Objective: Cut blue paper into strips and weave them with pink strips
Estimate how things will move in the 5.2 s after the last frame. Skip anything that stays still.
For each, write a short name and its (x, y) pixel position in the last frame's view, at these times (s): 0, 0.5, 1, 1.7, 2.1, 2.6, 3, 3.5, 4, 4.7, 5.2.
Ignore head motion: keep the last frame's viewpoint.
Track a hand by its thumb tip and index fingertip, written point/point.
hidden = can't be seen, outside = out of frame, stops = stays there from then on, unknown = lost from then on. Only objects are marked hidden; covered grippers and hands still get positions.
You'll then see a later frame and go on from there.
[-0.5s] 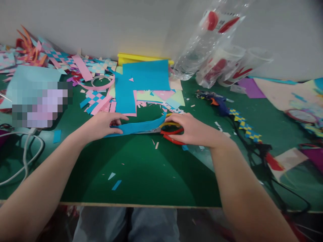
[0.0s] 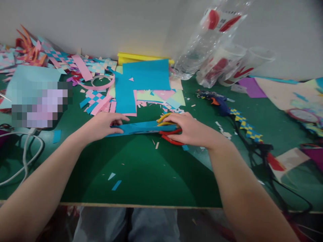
red and yellow handled scissors: (161, 128) (160, 127) (158, 127) (158, 127) (158, 127) (159, 127) (155, 129) (154, 132) (151, 133) (149, 134) (154, 134)
long blue paper strip: (139, 125) (140, 124) (141, 123) (141, 123) (142, 123) (142, 123) (140, 124) (139, 125) (138, 126) (137, 127) (138, 135)
narrow blue paper strip: (149, 129) (150, 130) (150, 133) (150, 132) (149, 132) (150, 131) (149, 130) (150, 129) (150, 126) (150, 125) (152, 123)
left hand: (124, 132)/(129, 121) (124, 131)/(129, 120) (124, 129)/(129, 120) (125, 129)/(130, 121) (126, 129)/(130, 121) (125, 129)/(130, 121) (126, 130)/(132, 123) (127, 131)/(133, 125) (128, 131)/(133, 126) (129, 132)/(134, 127) (124, 138)/(129, 125)
right hand: (164, 135)/(160, 126) (163, 137)/(160, 127) (164, 135)/(159, 126) (162, 137)/(158, 125) (163, 136)/(159, 127) (163, 137)/(159, 126) (158, 138)/(154, 126) (157, 139)/(153, 128) (154, 140)/(152, 130) (150, 142)/(150, 132) (160, 142)/(154, 128)

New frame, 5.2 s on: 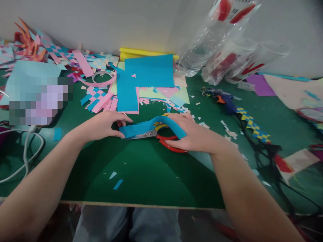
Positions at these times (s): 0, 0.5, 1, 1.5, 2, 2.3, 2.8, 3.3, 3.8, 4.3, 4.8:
red and yellow handled scissors: (157, 133) (155, 133) (156, 133) (155, 133) (150, 135) (150, 134) (160, 119) (175, 104) (182, 100) (187, 96) (176, 102)
long blue paper strip: (141, 134) (140, 135) (142, 129) (142, 129) (142, 129) (142, 129) (142, 129) (142, 129) (150, 129) (155, 130) (144, 118)
narrow blue paper strip: (155, 121) (154, 120) (154, 118) (155, 117) (153, 117) (154, 115) (113, 94) (110, 87) stops
left hand: (126, 136)/(131, 123) (123, 136)/(131, 123) (126, 133)/(131, 122) (129, 128)/(126, 130) (130, 130)/(128, 132) (130, 127)/(128, 129) (95, 86)/(101, 82) (112, 101)/(104, 78) (132, 145)/(127, 135) (130, 130)/(127, 130) (120, 103)/(119, 97)
right hand: (163, 141)/(156, 127) (161, 142)/(157, 129) (160, 141)/(157, 129) (159, 143)/(156, 130) (154, 143)/(151, 133) (156, 142)/(153, 134) (162, 127)/(162, 119) (171, 114)/(177, 105) (175, 109)/(182, 102) (179, 108)/(185, 98) (171, 115)/(176, 101)

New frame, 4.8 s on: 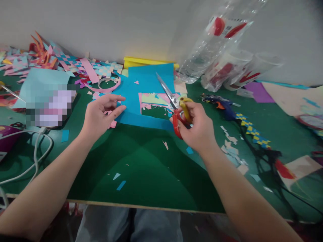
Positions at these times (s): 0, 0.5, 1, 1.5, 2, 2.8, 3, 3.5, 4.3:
red and yellow handled scissors: (177, 108) (175, 113) (171, 112) (171, 110) (175, 107) (178, 106) (173, 110) (157, 119) (157, 120)
long blue paper strip: (147, 122) (156, 140) (126, 146) (120, 148) (142, 141) (124, 42) (103, 67) (104, 97) (106, 105)
left hand: (125, 108)/(125, 102) (125, 109)/(123, 103) (121, 104)/(122, 99) (121, 110)/(123, 106) (124, 117)/(130, 107) (119, 101)/(114, 106) (117, 100)/(112, 106) (136, 112)/(133, 114) (142, 119)/(137, 113)
right hand: (172, 119)/(177, 106) (166, 122)/(171, 112) (162, 126)/(169, 111) (164, 123)/(172, 109) (168, 120)/(177, 108) (170, 118)/(179, 107) (165, 121)/(173, 109) (156, 132)/(163, 114) (156, 132)/(162, 116)

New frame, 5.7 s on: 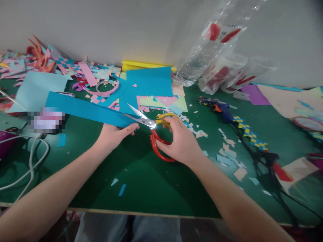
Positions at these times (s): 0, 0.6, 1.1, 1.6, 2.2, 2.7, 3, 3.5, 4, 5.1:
red and yellow handled scissors: (154, 125) (156, 124) (158, 122) (160, 120) (159, 122) stops
long blue paper strip: (90, 112) (100, 100) (99, 93) (94, 106) (99, 106) (96, 106) (95, 105) (95, 104) (97, 106) (104, 108)
left hand: (138, 124)/(135, 127) (133, 115)/(134, 111) (128, 112)/(128, 110) (128, 113)/(125, 112) (131, 117)/(128, 114) (132, 118)/(130, 114) (132, 117)/(130, 113) (133, 116)/(130, 113) (131, 117)/(129, 112) (129, 113)/(128, 112)
right hand: (155, 137)/(158, 122) (157, 135)/(160, 122) (159, 133)/(162, 123) (154, 136)/(166, 114) (157, 134)/(169, 114) (158, 134)/(167, 115) (158, 132)/(167, 116) (160, 132)/(165, 119) (161, 132)/(164, 120) (157, 134)/(164, 118)

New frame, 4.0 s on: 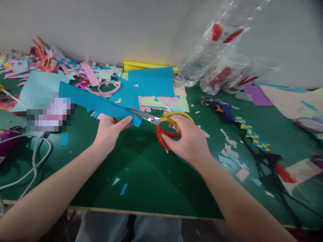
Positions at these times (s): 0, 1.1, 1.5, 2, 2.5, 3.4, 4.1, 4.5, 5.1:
long blue paper strip: (99, 105) (106, 107) (114, 110) (114, 110) (112, 110) (120, 114) (125, 113) (123, 113) (125, 112)
left hand: (133, 116)/(131, 111) (131, 113)/(130, 112) (136, 117)/(135, 114) (137, 117)/(136, 118) (135, 117)/(132, 112) (137, 119)/(135, 115) (131, 111)/(131, 116) (131, 113)/(132, 114) (125, 108)/(125, 112)

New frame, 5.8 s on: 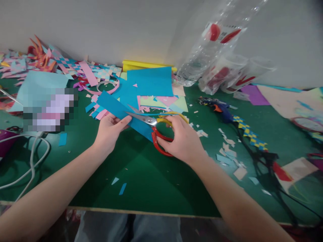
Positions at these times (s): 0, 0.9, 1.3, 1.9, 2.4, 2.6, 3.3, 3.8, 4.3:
red and yellow handled scissors: (154, 123) (154, 124) (162, 119) (164, 115) (166, 113) (165, 114) (165, 114) (164, 115) (162, 112)
long blue paper strip: (127, 117) (129, 117) (130, 119) (129, 122) (129, 122) (129, 122) (130, 120) (108, 104) (99, 106)
left hand: (134, 116)/(132, 112) (135, 117)/(133, 114) (133, 115)/(132, 114) (123, 107)/(129, 114) (122, 107)/(127, 112) (122, 107)/(127, 112) (148, 133)/(144, 133) (138, 121)/(133, 111) (128, 112)/(123, 107)
right hand: (156, 135)/(161, 120) (157, 135)/(159, 123) (161, 130)/(165, 122) (166, 125)/(170, 116) (168, 122)/(172, 114) (169, 120)/(173, 111) (153, 134)/(149, 137) (169, 121)/(173, 116) (165, 122)/(169, 115)

